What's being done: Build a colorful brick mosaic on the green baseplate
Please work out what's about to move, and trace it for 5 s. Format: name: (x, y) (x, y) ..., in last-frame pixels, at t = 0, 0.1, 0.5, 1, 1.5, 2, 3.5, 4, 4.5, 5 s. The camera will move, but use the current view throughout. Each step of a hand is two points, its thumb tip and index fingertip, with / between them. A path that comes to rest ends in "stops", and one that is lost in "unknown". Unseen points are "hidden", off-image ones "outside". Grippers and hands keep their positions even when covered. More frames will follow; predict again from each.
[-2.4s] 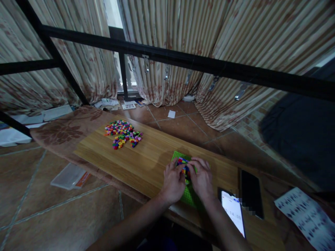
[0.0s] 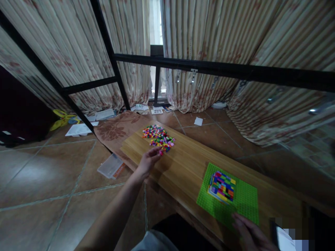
small red brick: (161, 153) (166, 156) (184, 169) (207, 202) (241, 219) (243, 199) (223, 175) hidden hidden hidden
left hand: (162, 156)/(162, 148) (167, 159)/(167, 151) (184, 169)/(183, 167) (208, 206)/(206, 201) (176, 163)/(175, 161) (177, 154)/(178, 151) (217, 175)/(221, 172) (218, 173)/(220, 170) (222, 175)/(222, 171) (223, 175)/(223, 172)

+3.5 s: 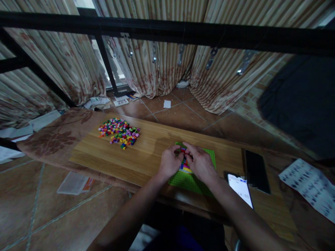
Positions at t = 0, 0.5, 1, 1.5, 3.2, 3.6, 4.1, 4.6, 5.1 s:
small dark green brick: hidden hidden hidden hidden (146, 154) (180, 151) (179, 152) (178, 151) hidden
left hand: (182, 153)/(184, 149) (182, 151)/(183, 148) (186, 151)/(185, 148) (186, 151)/(186, 149) (148, 156)/(149, 154) (184, 154)/(182, 155) (184, 155)/(182, 153) (180, 151)/(183, 152) (182, 151)/(182, 153)
right hand: (188, 155)/(181, 144) (201, 151)/(200, 142) (192, 153)/(192, 149) (192, 153)/(192, 150) unknown

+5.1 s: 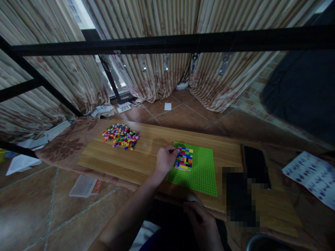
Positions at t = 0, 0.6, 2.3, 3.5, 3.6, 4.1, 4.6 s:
left hand: (178, 150)/(179, 152) (176, 149)/(177, 152) (128, 153)/(130, 151) (176, 152)/(179, 153) (176, 153)/(179, 153) (175, 153)/(175, 153) (176, 152)/(176, 152)

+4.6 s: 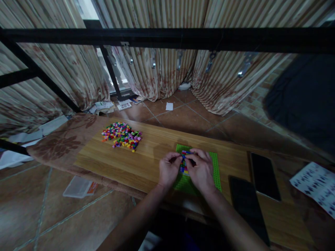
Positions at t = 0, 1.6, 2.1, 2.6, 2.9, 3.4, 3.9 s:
left hand: (182, 157)/(181, 157) (121, 154)/(121, 149) (119, 149)/(119, 145) (127, 156)/(128, 151) (140, 164)/(143, 158) (145, 164)/(147, 153) (145, 164)/(150, 158)

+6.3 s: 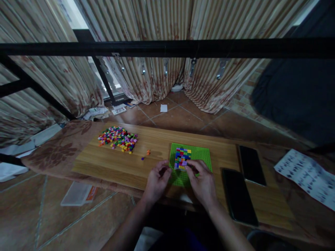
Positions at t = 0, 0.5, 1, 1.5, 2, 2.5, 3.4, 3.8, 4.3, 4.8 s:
small orange brick: (148, 152) (148, 152) (148, 152) (148, 152) (148, 152) (148, 152) (148, 152) (148, 152) (148, 153) (139, 152)
small lilac brick: (184, 163) (178, 156) (177, 156) (177, 156) (178, 156) (177, 156) hidden hidden hidden hidden
left hand: (172, 169)/(171, 162) (174, 158)/(178, 156) (175, 156)/(179, 156) (175, 155)/(178, 158) (175, 153)/(178, 157) (175, 153)/(176, 160) (142, 158)/(144, 159) (129, 159)/(132, 156) (127, 161)/(129, 156) (127, 161)/(129, 156)
right hand: (186, 166)/(184, 163) (180, 159)/(179, 155) (180, 158)/(179, 158) (180, 158)/(179, 157) (180, 159)/(178, 158) (181, 160)/(180, 157) (174, 199)/(169, 195) (150, 169)/(146, 164) (148, 155)/(147, 153) (139, 143)/(137, 141)

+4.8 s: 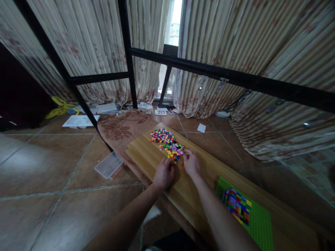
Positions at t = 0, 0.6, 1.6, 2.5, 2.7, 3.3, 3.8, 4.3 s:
small yellow brick: hidden hidden (176, 156) (260, 222) (257, 215) (243, 200) (240, 197) hidden
left hand: (171, 168)/(175, 163) (173, 168)/(176, 167) (172, 167)/(176, 166) (174, 165)/(174, 164) (174, 164)/(173, 163) (215, 183)/(215, 178) (232, 193)/(233, 188) (234, 194)/(233, 187)
right hand: (185, 155)/(183, 152) (177, 154)/(173, 152) (177, 157)/(175, 156) (263, 225)/(257, 216) (261, 221)/(254, 213) (247, 202)/(238, 198) (245, 200)/(242, 195) (244, 198)/(242, 192)

